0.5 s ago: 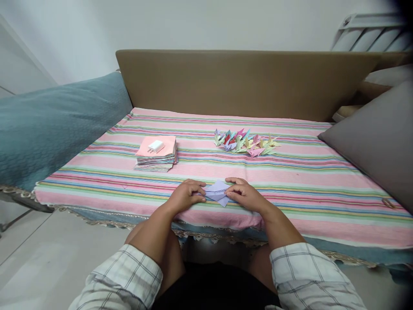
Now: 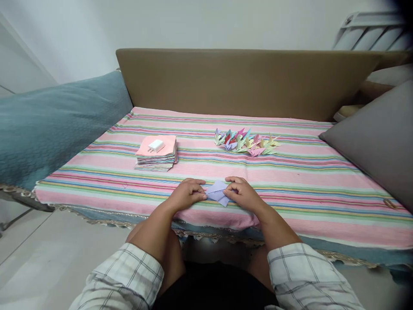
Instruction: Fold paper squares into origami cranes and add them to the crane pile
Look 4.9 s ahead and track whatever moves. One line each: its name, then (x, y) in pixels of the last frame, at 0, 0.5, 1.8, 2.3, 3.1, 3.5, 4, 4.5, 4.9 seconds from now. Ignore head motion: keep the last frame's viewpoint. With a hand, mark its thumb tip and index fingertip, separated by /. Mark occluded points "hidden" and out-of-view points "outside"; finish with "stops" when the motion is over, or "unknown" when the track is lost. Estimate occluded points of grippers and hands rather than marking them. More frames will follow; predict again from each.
left hand: (206, 198)/(206, 197) (208, 197)/(207, 197) (203, 198)/(202, 197) (197, 199)/(204, 192) (214, 217)/(221, 201) unknown
right hand: (225, 192)/(226, 194) (220, 193)/(213, 193) (215, 194)/(216, 195) (215, 195)/(216, 195) (226, 191)/(227, 191) (230, 190)/(230, 189) (225, 210)/(212, 202) (238, 195)/(233, 194) (216, 225)/(214, 197)

